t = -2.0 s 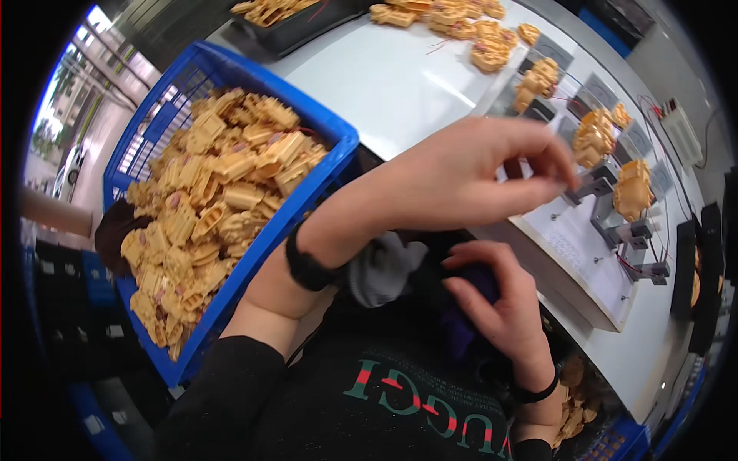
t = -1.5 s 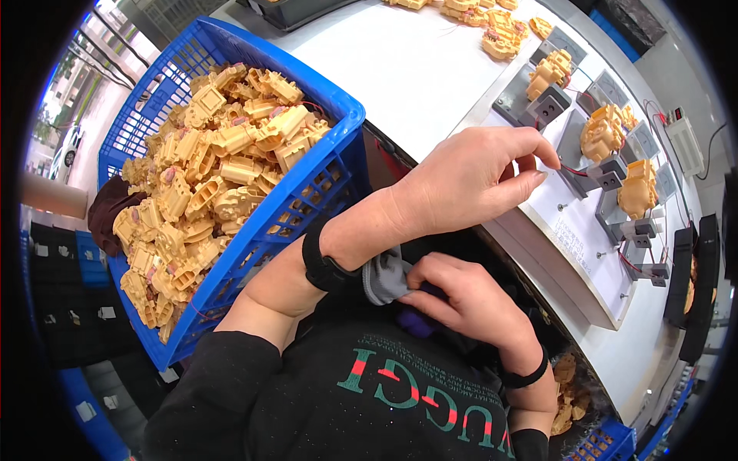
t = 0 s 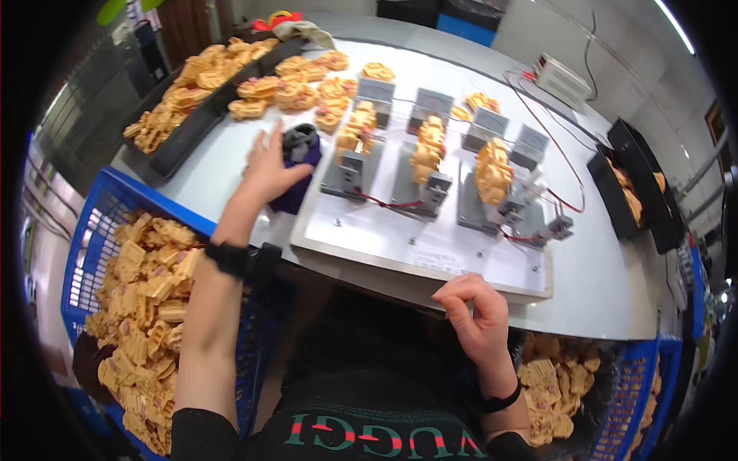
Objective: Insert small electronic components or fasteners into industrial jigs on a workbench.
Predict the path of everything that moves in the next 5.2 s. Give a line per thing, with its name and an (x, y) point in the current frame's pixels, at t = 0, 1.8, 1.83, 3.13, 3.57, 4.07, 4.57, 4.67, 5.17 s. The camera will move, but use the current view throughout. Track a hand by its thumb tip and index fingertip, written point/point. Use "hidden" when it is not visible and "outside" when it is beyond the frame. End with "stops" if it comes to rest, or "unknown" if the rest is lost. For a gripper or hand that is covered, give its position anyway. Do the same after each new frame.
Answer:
left hand: (302, 170)/(276, 120) (269, 234)/(260, 205) (277, 232)/(268, 201) (442, 445)/(477, 407) (422, 435)/(458, 402) (432, 426)/(473, 393) (432, 409)/(483, 377) (434, 408)/(487, 376) (419, 414)/(482, 379)
right hand: (439, 299)/(440, 298) (554, 257)/(548, 243) (552, 259)/(547, 244) (593, 299)/(584, 286) (594, 303)/(584, 289) (592, 306)/(580, 292) (585, 307)/(574, 297) stops

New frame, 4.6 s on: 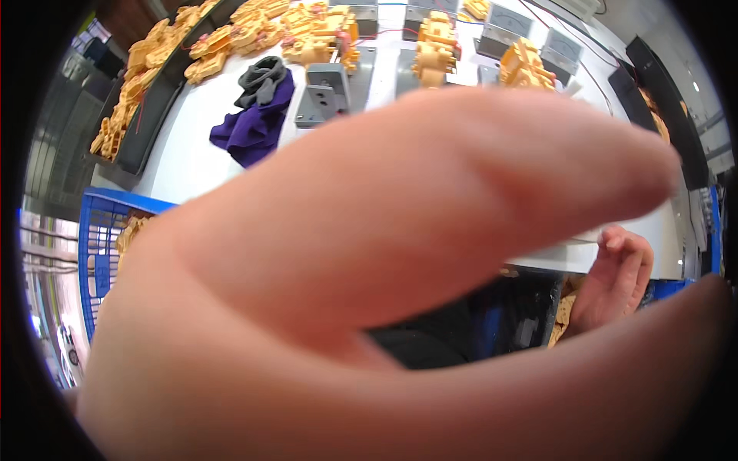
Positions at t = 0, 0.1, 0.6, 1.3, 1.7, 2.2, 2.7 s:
left hand: (466, 442)/(532, 392) (468, 442)/(537, 391) (449, 453)/(529, 399) outside/(566, 421) outside outside/(625, 403) outside
right hand: (634, 253)/(621, 239) (627, 249)/(613, 234) (631, 254)/(619, 235) (618, 251)/(608, 235) (596, 255)/(588, 247) (593, 245)/(584, 239) (588, 246)/(580, 235)

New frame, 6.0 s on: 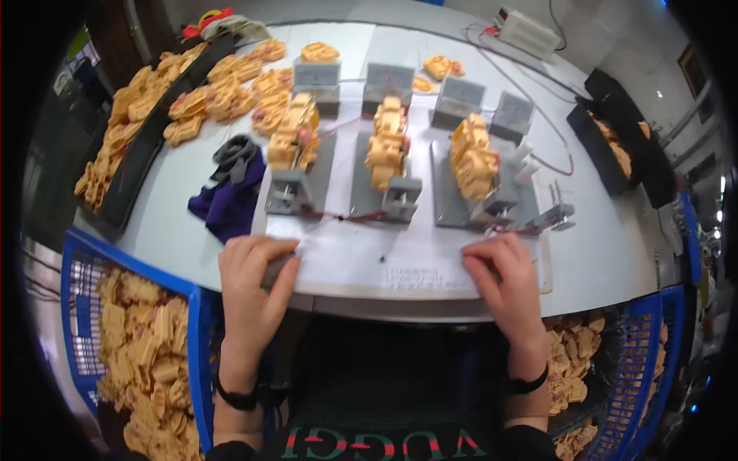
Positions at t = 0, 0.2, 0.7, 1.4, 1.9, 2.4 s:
left hand: (293, 264)/(288, 245) (296, 263)/(291, 249) (294, 261)/(289, 255) (305, 271)/(300, 260) (305, 268)/(299, 256) (307, 263)/(299, 252)
right hand: (469, 261)/(472, 250) (471, 269)/(474, 261) (464, 272)/(472, 263) (394, 271)/(398, 261) stops

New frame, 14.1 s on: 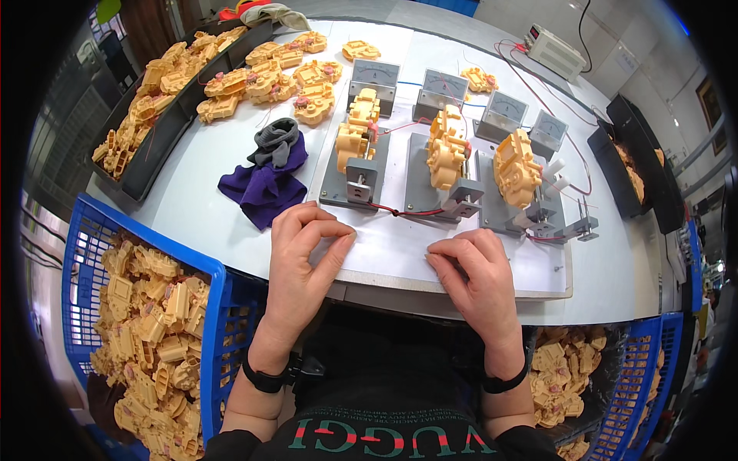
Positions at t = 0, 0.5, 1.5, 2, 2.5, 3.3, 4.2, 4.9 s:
left hand: (348, 242)/(342, 234) (347, 242)/(342, 234) (330, 244)/(327, 237) (336, 242)/(333, 235) unknown

